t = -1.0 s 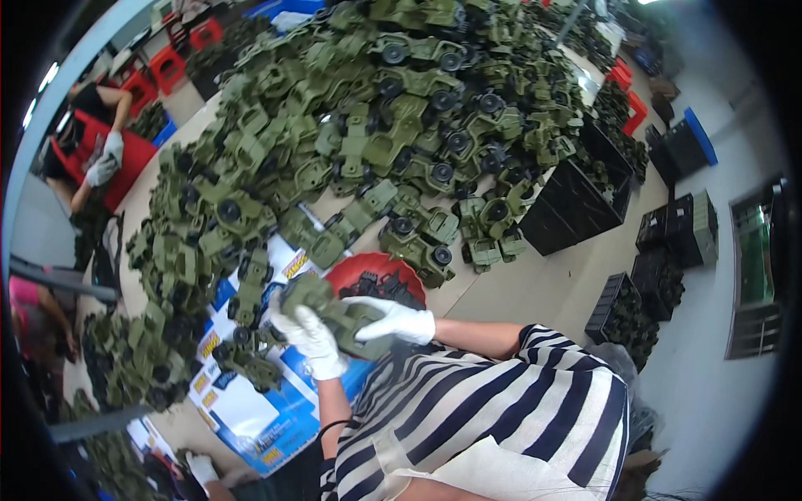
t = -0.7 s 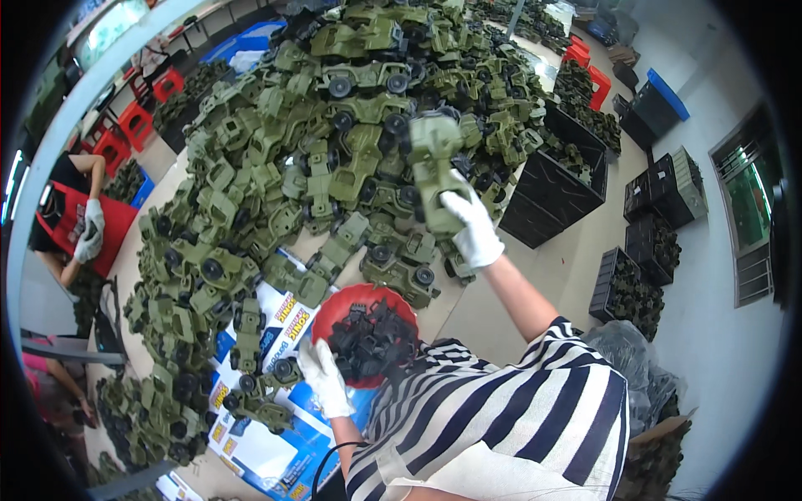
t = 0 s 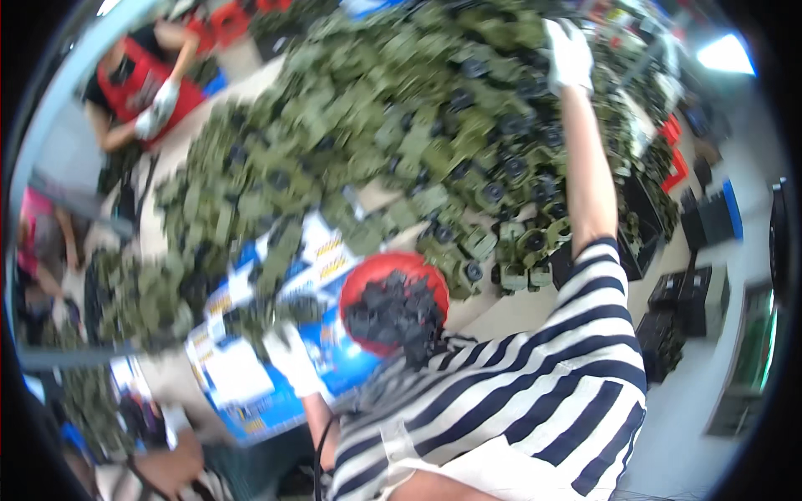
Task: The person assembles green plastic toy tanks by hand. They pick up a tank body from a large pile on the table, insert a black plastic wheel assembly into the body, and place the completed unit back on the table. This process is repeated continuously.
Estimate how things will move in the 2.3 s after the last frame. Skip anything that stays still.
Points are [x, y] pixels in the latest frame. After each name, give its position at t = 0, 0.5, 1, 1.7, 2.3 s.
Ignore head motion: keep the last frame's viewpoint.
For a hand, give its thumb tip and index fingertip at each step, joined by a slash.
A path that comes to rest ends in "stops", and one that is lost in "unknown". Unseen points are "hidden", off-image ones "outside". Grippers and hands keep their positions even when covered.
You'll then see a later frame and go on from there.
green toy vehicle with black wheels: [286, 312] [286, 312] [287, 312] [288, 339] [304, 325]
green toy vehicle with black wheels: [252, 329] [248, 335] [260, 361] stops
small black plastic part: hidden hidden hidden [389, 284] [411, 342]
left hand: [281, 332]/[272, 328] [281, 341]/[256, 338] [283, 316]/[288, 304] [286, 318]/[262, 310] [301, 315]/[287, 330]
right hand: [531, 22]/[536, 24] [388, 273]/[385, 266] [366, 307]/[363, 285] [384, 285]/[380, 278] [421, 357]/[409, 336]

